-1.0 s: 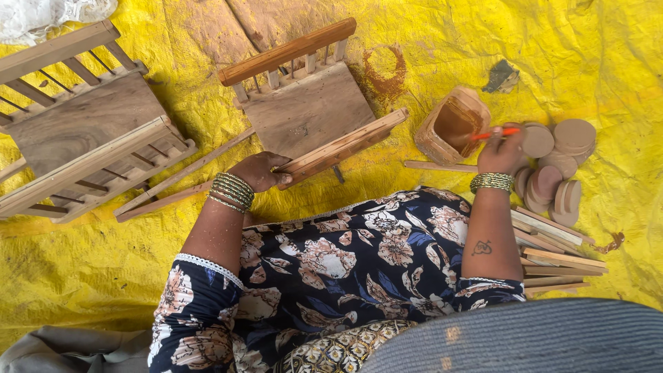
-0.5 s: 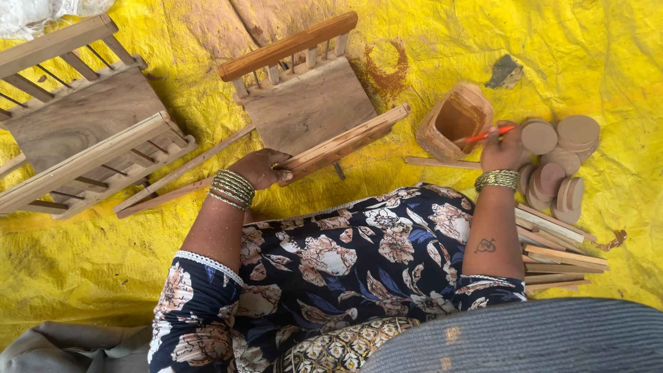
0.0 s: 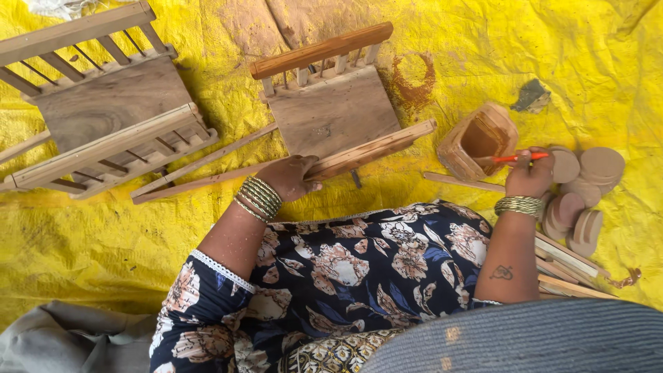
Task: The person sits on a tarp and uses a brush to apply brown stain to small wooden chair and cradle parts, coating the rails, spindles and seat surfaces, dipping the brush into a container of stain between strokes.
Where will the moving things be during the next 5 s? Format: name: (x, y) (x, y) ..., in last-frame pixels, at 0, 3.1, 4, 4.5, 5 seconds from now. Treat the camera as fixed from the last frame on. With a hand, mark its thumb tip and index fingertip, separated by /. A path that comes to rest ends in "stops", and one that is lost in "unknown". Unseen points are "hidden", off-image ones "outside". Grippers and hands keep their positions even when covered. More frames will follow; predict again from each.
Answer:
orange-handled paintbrush: (508, 159) outside (350, 63) (343, 97) (344, 100)
small wooden cart frame with stained rail: (334, 116) (345, 123) stops
left hand: (321, 187)/(315, 157) (340, 198)/(348, 170) (344, 195)/(352, 164) (349, 193)/(353, 160) (351, 194)/(356, 162)
right hand: (529, 151)/(536, 149) outside (370, 53)/(383, 50) (357, 112)/(371, 106) (349, 110)/(349, 100)

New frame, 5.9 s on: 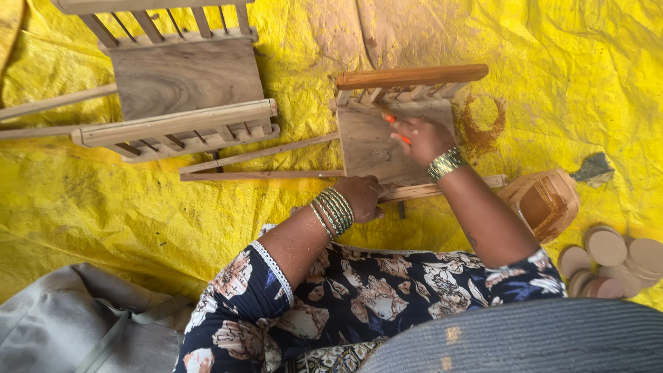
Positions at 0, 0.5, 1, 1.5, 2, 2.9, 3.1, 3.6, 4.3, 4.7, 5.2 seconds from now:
orange-handled paintbrush: (392, 121) (388, 122) (388, 127) (385, 127) (384, 123) (366, 132) (360, 119) (360, 121) (376, 116) (363, 113) (363, 115)
left hand: (382, 217)/(394, 184) (380, 219)/(392, 183) (380, 220)/(391, 184) (382, 219)/(392, 184) (387, 220)/(394, 183) (394, 226)/(398, 184) stops
right hand: (394, 133)/(395, 123) (389, 133)/(390, 125) (391, 139)/(392, 132) (387, 139)/(389, 131) (381, 133)/(389, 128) (373, 152)/(372, 148) (369, 137)/(367, 135) (364, 136)/(366, 134) (380, 133)/(379, 125) (365, 128)/(367, 122) (366, 132)/(370, 127)

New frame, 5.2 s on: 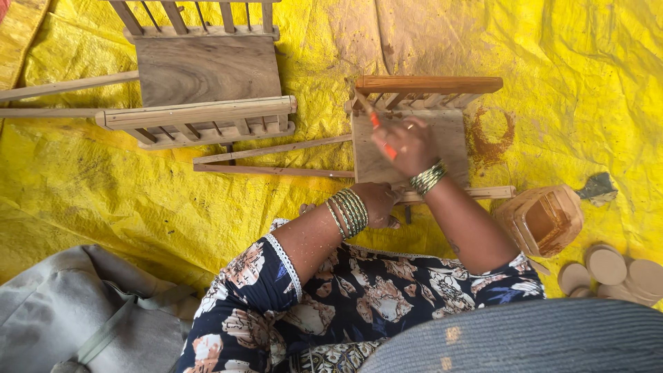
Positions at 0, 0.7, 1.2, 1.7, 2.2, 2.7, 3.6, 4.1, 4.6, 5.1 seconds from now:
orange-handled paintbrush: (374, 120) (368, 130) (399, 127) (430, 141) (458, 129) (457, 125) (435, 120) (433, 126) (436, 133) (575, 173)
small wooden cart frame with stained rail: (409, 145) (410, 146) (409, 146) (409, 147) (405, 147) (403, 147) (404, 148) (403, 148) (402, 149) (397, 136)
left hand: (397, 229)/(404, 186) (397, 233)/(406, 194) (396, 230)/(402, 185) (392, 229)/(398, 186) (388, 230)/(395, 187) (386, 231)/(393, 187) (383, 229)/(390, 188) (383, 229)/(389, 186) (382, 228)/(389, 190) (374, 194)/(380, 174)
right hand: (376, 137)/(380, 132) (372, 145)/(371, 137) (400, 143)/(403, 135) (433, 153)/(436, 148) (457, 148)/(459, 143) (454, 141)/(456, 137) (435, 134)/(438, 126) (434, 142)/(433, 137) (440, 144)/(441, 140) (573, 182)/(581, 180)

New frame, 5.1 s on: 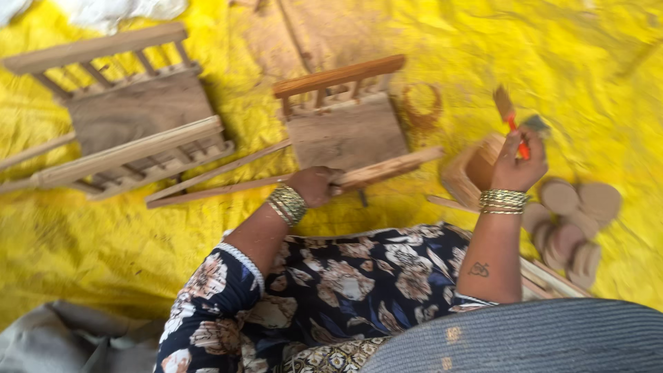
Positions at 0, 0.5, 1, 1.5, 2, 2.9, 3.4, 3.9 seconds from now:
orange-handled paintbrush: (512, 122) (480, 161) (471, 158) (475, 160) (495, 165) (496, 159) (451, 121) (398, 115)
small wooden cart frame with stained rail: (347, 133) (330, 126) (331, 135) (331, 136) (334, 139) (336, 138) (338, 140) (339, 144)
left hand: (340, 191)/(342, 171) (306, 180)/(310, 164) (327, 191)/(308, 179) (324, 198)/(313, 170) (311, 198)/(303, 165) (327, 207)/(318, 172) (333, 208)/(323, 174) (334, 218)/(322, 183)
right hand: (513, 131)/(518, 127) (483, 154)/(482, 158) (482, 154)/(477, 156) (489, 153)/(485, 156) (508, 160)/(503, 162) (505, 155)/(502, 158) (455, 137)/(459, 128) (403, 126)/(400, 116)

